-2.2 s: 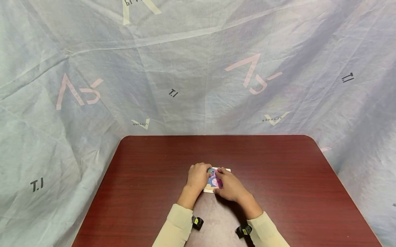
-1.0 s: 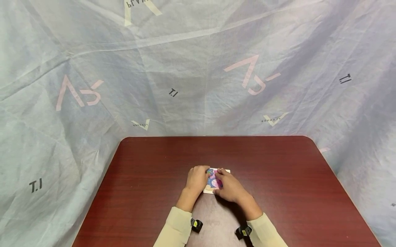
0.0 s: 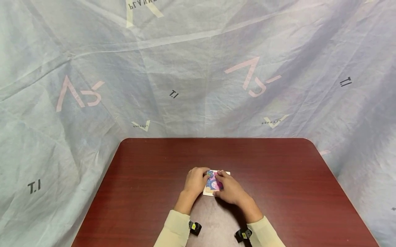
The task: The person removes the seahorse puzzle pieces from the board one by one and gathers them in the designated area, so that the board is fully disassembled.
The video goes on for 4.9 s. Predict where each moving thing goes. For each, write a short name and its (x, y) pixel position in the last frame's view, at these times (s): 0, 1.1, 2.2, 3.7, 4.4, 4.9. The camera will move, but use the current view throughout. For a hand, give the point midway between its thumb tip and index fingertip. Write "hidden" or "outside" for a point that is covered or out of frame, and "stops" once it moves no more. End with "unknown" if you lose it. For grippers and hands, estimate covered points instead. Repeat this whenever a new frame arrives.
blue-green corner puzzle piece: (210, 174) (198, 171) (183, 172) (178, 170) stops
left hand: (212, 173) (199, 168) (184, 169) (178, 168) (180, 168) (192, 171)

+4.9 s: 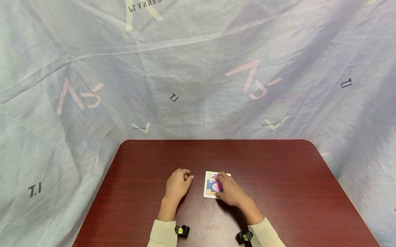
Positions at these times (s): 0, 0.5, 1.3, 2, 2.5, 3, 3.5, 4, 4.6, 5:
left hand: (193, 175) (208, 182) (211, 184) stops

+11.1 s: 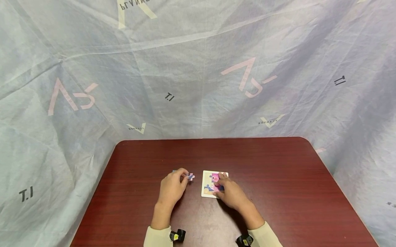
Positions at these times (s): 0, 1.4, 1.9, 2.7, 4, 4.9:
blue and pink edge puzzle piece: (191, 177) (179, 178) stops
left hand: (190, 176) (179, 175) (175, 177) (175, 178) (174, 177) (177, 176)

